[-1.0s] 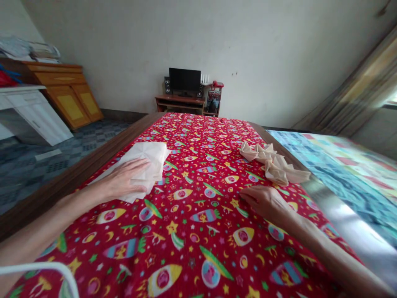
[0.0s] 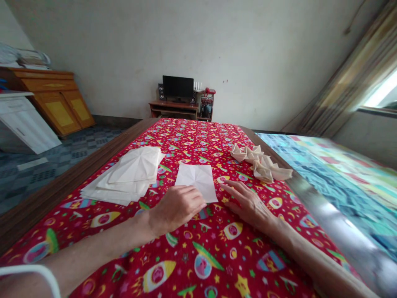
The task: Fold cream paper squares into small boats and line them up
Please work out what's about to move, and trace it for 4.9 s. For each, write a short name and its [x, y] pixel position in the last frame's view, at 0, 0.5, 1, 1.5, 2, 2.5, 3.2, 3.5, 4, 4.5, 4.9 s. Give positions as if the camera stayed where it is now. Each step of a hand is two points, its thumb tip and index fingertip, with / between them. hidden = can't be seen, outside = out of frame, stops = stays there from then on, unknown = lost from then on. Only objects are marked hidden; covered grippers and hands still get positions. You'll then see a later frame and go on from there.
cream paper square: [195, 180] [206, 193] [207, 196] [204, 186] [204, 185] stops
left hand: [204, 204]/[201, 207] [193, 241]/[208, 197] [188, 206]/[196, 205] [188, 193]/[184, 200] [188, 185]/[182, 194] [189, 183]/[183, 187] [209, 202]/[215, 190] [208, 203]/[213, 192] [207, 208]/[212, 193] [198, 211]/[204, 195] [205, 204]/[206, 189]
right hand: [227, 202]/[220, 186] [231, 205]/[215, 203] [232, 209]/[220, 206] [224, 191]/[228, 201] [222, 185]/[225, 193] [223, 185]/[225, 189] [222, 185]/[225, 190] [222, 184]/[225, 189] [226, 182]/[229, 189] [216, 219]/[212, 196] [210, 202]/[205, 188]

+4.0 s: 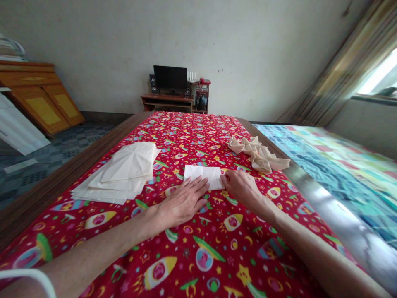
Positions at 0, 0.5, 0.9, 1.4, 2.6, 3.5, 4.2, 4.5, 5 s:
cream paper square: [203, 176] [203, 178] [203, 176] [204, 178] [203, 178] [207, 188] [206, 188] stops
left hand: [206, 201]/[210, 187] [197, 205]/[202, 189] [204, 198]/[204, 183] [193, 183]/[193, 170] [189, 181]/[197, 178] [197, 200]/[199, 203] [197, 191]/[200, 184] [208, 211]/[216, 197] [207, 212]/[214, 196]
right hand: [224, 175]/[228, 181] [215, 212]/[211, 190] [209, 196]/[203, 182] [221, 179]/[217, 171] [217, 182]/[211, 182] [223, 198]/[221, 202] [219, 186]/[223, 195] [218, 185]/[224, 195] [215, 221]/[208, 196]

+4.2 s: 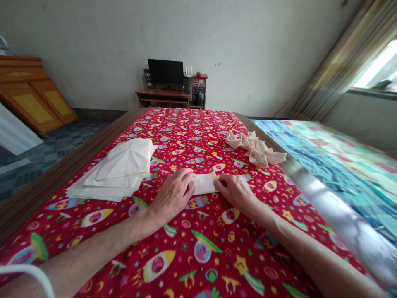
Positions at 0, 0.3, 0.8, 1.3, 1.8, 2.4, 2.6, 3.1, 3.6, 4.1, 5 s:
cream paper square: [204, 183] [204, 181] [203, 180] [203, 181] [203, 183] [208, 177] [212, 168] [208, 180] stops
left hand: [195, 186]/[198, 179] [205, 205]/[214, 191] [205, 207]/[212, 190] [201, 204]/[208, 190] [190, 202]/[197, 197] [190, 196]/[190, 201] [190, 188]/[202, 176] [198, 199]/[199, 202] [199, 189]/[192, 194] [198, 188]/[192, 193] [197, 189]/[194, 184]
right hand: [216, 180]/[221, 190] [216, 180]/[221, 189] [213, 214]/[205, 191] [210, 205]/[207, 183] [217, 189]/[221, 186] [221, 183]/[227, 189] [222, 180]/[223, 185] [216, 200]/[213, 201] [216, 206]/[214, 206] [218, 204]/[215, 202] [218, 204]/[216, 204]

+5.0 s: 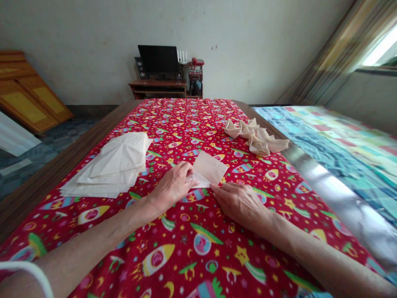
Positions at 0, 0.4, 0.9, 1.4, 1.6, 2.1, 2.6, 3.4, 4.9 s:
cream paper square: [208, 171] [207, 171] [206, 172] [205, 173] [206, 170] [206, 172] [206, 179] [202, 177] [202, 176]
left hand: [196, 181]/[193, 176] [198, 195]/[211, 186] [181, 201]/[200, 189] [178, 193]/[192, 188] [196, 198]/[211, 188] [192, 189]/[203, 185] [188, 191]/[203, 186] [189, 199]/[205, 192] [192, 204]/[207, 197]
right hand: [218, 195]/[215, 195] [215, 195]/[214, 195] [215, 196]/[216, 195] [215, 196]/[216, 196] [218, 192]/[216, 193] [225, 177]/[219, 175] [210, 208]/[205, 206] [211, 182]/[220, 188] [209, 197]/[200, 191]

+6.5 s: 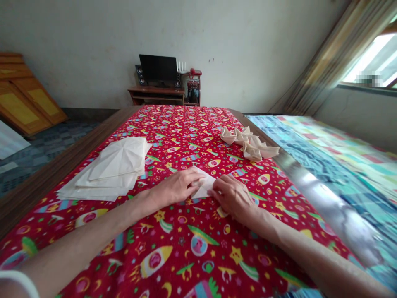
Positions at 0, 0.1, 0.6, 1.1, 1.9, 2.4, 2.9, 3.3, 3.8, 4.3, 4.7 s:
left hand: [199, 185]/[208, 180] [199, 185]/[208, 169] [198, 187]/[205, 170] [198, 184]/[199, 171] [198, 177]/[195, 177] [191, 180]/[191, 183] [185, 192]/[196, 182] [203, 202]/[209, 184] [183, 198]/[190, 183] [193, 182]/[191, 168] [191, 181]/[189, 180]
right hand: [213, 191]/[216, 193] [214, 190]/[219, 186] [217, 190]/[224, 188] [218, 189]/[224, 194] [209, 178]/[211, 178] [213, 182]/[210, 183] [222, 194]/[210, 187] [216, 201]/[205, 186] [224, 194]/[214, 189] [211, 180]/[212, 166] [213, 181]/[212, 165]

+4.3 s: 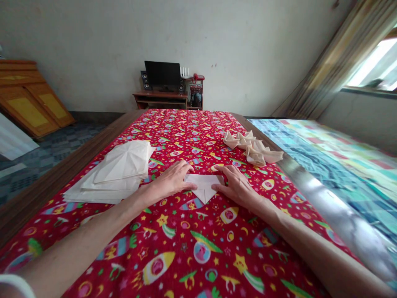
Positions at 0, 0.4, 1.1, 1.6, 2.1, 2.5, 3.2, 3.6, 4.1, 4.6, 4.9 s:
left hand: [196, 186]/[193, 172] [194, 185]/[191, 184] [190, 184]/[193, 188] [190, 186]/[187, 190] [188, 179]/[183, 185] [188, 179]/[182, 186] [198, 197]/[212, 185] [209, 204]/[213, 187] [204, 207]/[208, 188] [188, 202]/[194, 189] [184, 182]/[186, 187]
right hand: [214, 185]/[215, 170] [216, 186]/[214, 170] [217, 186]/[218, 190] [221, 188]/[221, 192] [220, 180]/[225, 188] [220, 179]/[226, 188] [219, 180]/[225, 188] [218, 187]/[207, 176] [216, 210]/[209, 186] [219, 197]/[211, 188] [208, 190]/[211, 187]

